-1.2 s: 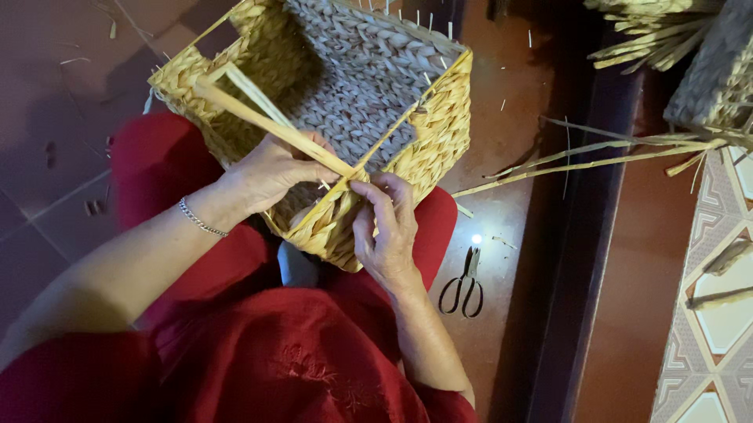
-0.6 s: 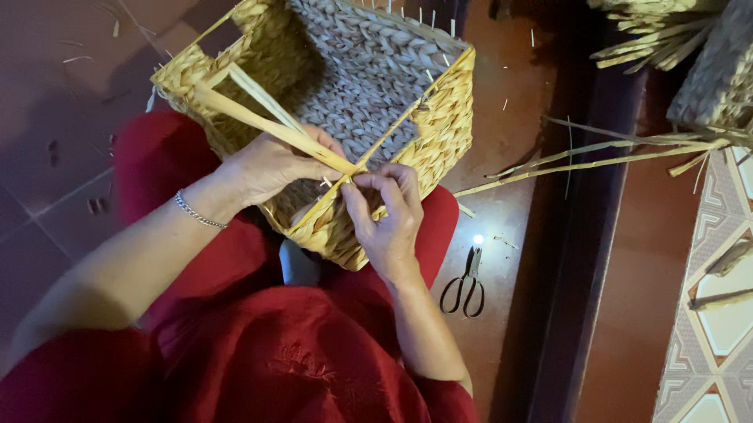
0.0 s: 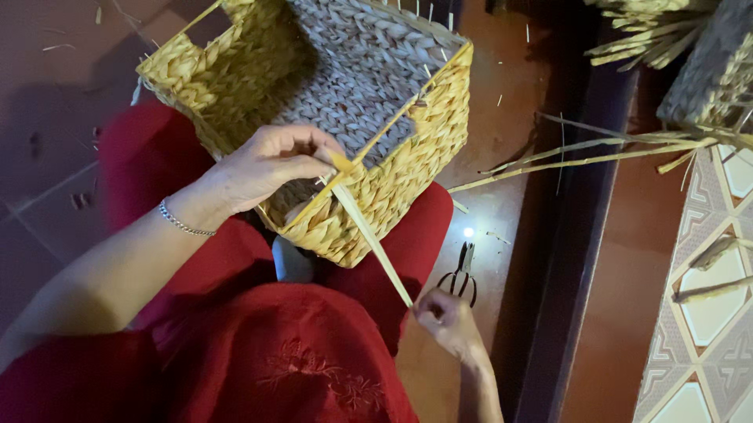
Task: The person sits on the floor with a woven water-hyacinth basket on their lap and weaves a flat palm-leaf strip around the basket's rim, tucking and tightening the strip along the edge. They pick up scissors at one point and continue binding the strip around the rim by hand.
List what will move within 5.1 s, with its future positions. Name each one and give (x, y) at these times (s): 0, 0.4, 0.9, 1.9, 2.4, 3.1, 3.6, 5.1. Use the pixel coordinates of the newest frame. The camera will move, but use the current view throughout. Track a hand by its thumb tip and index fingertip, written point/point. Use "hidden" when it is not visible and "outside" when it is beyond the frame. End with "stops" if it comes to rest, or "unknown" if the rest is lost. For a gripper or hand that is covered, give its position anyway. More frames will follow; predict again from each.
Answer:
flat pale palm-leaf strip: (368, 233) (375, 247) (374, 268) (256, 188) (199, 109) (226, 90) (212, 75) (240, 121)
left hand: (324, 169)/(338, 157) (337, 192)/(341, 166) (343, 212)/(328, 185) (307, 158)/(312, 158) (195, 83)/(228, 110) (163, 51)/(149, 13) (273, 120)/(287, 126) (327, 178)/(338, 172)
right hand: (422, 312)/(421, 312) (409, 284)/(415, 264) (362, 238)/(372, 254) (358, 199)/(377, 176) (350, 184)/(374, 160) (351, 204)/(346, 190) (354, 213)/(336, 195) (367, 244)/(375, 246)

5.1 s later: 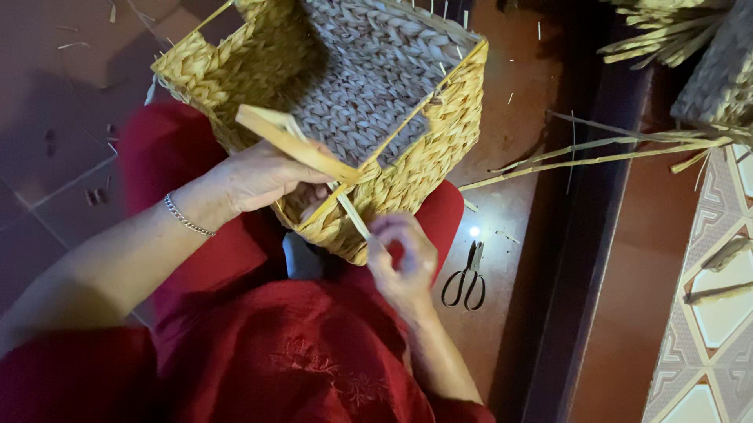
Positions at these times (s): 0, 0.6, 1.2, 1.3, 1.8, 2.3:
flat pale palm-leaf strip: (249, 118) (378, 255) (382, 265) (375, 267) (364, 272) (295, 237)
left hand: (336, 176)/(347, 171) (331, 201)/(335, 181) (329, 203)/(321, 196) (331, 205)/(322, 201) (333, 199)/(325, 196) (325, 198)/(317, 195)
right hand: (376, 243)/(384, 245) (433, 335)/(437, 335) (348, 235)/(359, 242) (348, 236)/(355, 247) (348, 246)/(349, 261) (356, 242)/(359, 236)

